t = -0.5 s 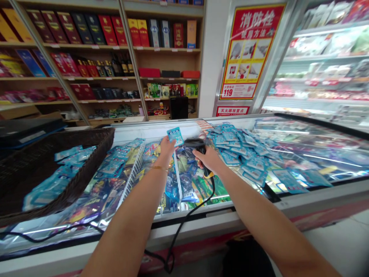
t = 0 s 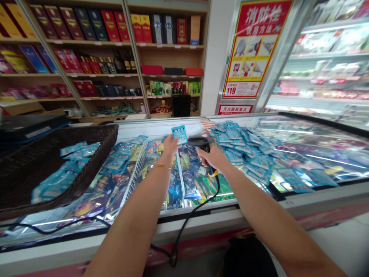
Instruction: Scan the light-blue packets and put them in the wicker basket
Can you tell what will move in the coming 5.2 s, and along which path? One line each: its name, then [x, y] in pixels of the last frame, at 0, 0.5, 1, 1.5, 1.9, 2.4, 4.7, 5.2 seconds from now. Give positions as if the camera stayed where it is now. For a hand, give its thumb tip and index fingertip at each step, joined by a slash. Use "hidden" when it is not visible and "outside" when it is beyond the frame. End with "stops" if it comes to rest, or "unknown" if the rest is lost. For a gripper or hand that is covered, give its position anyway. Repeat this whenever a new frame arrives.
black and yellow barcode scanner: [204, 148] [205, 147] [250, 132] [272, 132] [227, 135] [207, 143] [214, 142] [276, 130]
light-blue packet: [180, 135] [180, 136] [216, 125] [231, 128] hidden hidden hidden hidden
light-blue packet: hidden hidden hidden hidden hidden [156, 139] [178, 134] [231, 125]
left hand: [181, 137]/[179, 136] [182, 137]/[180, 136] [217, 127]/[213, 124] [231, 129]/[231, 125] [176, 135]/[171, 129] [158, 142]/[156, 145] [180, 134]/[178, 132] [234, 123]/[229, 120]
right hand: [197, 150]/[202, 154] [198, 148]/[203, 152] [240, 128]/[242, 132] [262, 128]/[264, 132] [219, 131]/[223, 135] [198, 142]/[202, 144] [206, 139]/[210, 143] [266, 125]/[269, 129]

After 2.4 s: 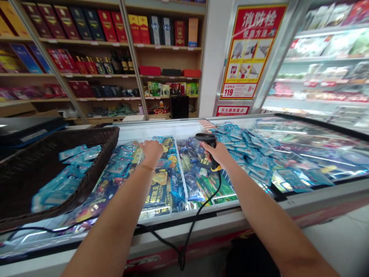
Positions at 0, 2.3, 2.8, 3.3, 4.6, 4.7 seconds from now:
black and yellow barcode scanner: [210, 145] [217, 144] [276, 131] [252, 136] [209, 148] [209, 148]
light-blue packet: [158, 141] [180, 136] [231, 126] hidden hidden hidden
left hand: [160, 145]/[158, 147] [182, 136]/[180, 134] [234, 125]/[230, 121] [202, 130]/[200, 126] [131, 151]/[124, 145] [131, 148]/[126, 140]
right hand: [201, 144]/[205, 146] [209, 141]/[213, 145] [266, 127]/[269, 131] [242, 132]/[246, 136] [200, 147]/[204, 148] [200, 147]/[204, 148]

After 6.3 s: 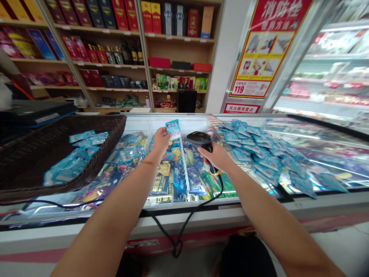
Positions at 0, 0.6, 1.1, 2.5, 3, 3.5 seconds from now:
black and yellow barcode scanner: [205, 145] [213, 142] [282, 128] [218, 142] [217, 143] [211, 144]
light-blue packet: [174, 129] [177, 131] [234, 119] hidden hidden hidden
light-blue packet: hidden hidden hidden [157, 137] [178, 134] [178, 130]
left hand: [174, 134]/[170, 130] [180, 134]/[174, 131] [233, 122]/[227, 117] [164, 135]/[161, 135] [182, 138]/[177, 134] [178, 131]/[178, 132]
right hand: [198, 149]/[204, 153] [204, 141]/[210, 145] [269, 123]/[274, 129] [208, 139]/[213, 141] [208, 141]/[212, 143] [204, 147]/[209, 150]

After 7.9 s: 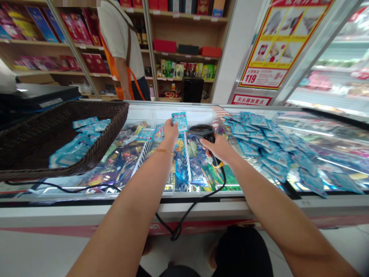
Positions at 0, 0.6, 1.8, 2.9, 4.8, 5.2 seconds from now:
black and yellow barcode scanner: [208, 138] [208, 138] [325, 135] [211, 137] stops
light-blue packet: [180, 122] [180, 121] [270, 121] hidden hidden hidden
light-blue packet: [146, 134] [146, 134] [146, 134] hidden [179, 122] [177, 121]
left hand: [178, 123]/[177, 120] [178, 123]/[178, 120] [270, 115]/[272, 107] unknown
right hand: [199, 140]/[205, 144] [200, 140]/[205, 144] [311, 129]/[315, 135] [201, 135]/[207, 138] [199, 140]/[206, 142] [201, 140]/[206, 144]

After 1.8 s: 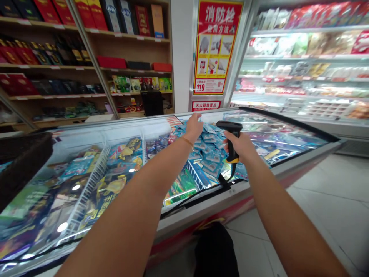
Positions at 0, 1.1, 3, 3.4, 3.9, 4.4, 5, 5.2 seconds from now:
black and yellow barcode scanner: [231, 135] [148, 156] [144, 158] [144, 159] [144, 156] [204, 137] [217, 138] [195, 139]
light-blue packet: [78, 166] hidden [117, 146] [114, 146] [117, 147] [167, 126] [194, 125] hidden
right hand: [223, 132]/[226, 136] [138, 156]/[145, 158] [134, 163]/[142, 163] [136, 163]/[141, 165] [135, 161]/[142, 162] [194, 136]/[200, 140] [207, 137]/[212, 140] [185, 138]/[191, 141]

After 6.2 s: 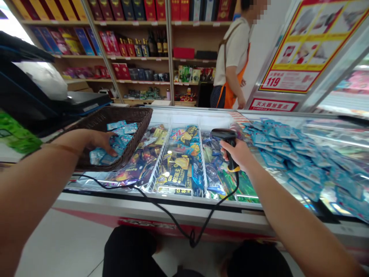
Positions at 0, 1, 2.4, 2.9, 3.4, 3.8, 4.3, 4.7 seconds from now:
bunch of light-blue packets: [112, 146] [110, 148] [157, 141] [157, 141] [157, 141] [157, 141] [157, 141] hidden
few light-blue packets: hidden hidden [126, 128] [128, 128] [132, 129] [152, 106] [170, 132] [183, 128]
left hand: [124, 140]/[118, 136] [124, 142]/[121, 134] [143, 121]/[127, 108] [127, 132]/[123, 123] [132, 126]/[133, 124] [145, 105]/[151, 98] [162, 134]/[166, 131] [183, 123]/[189, 116]

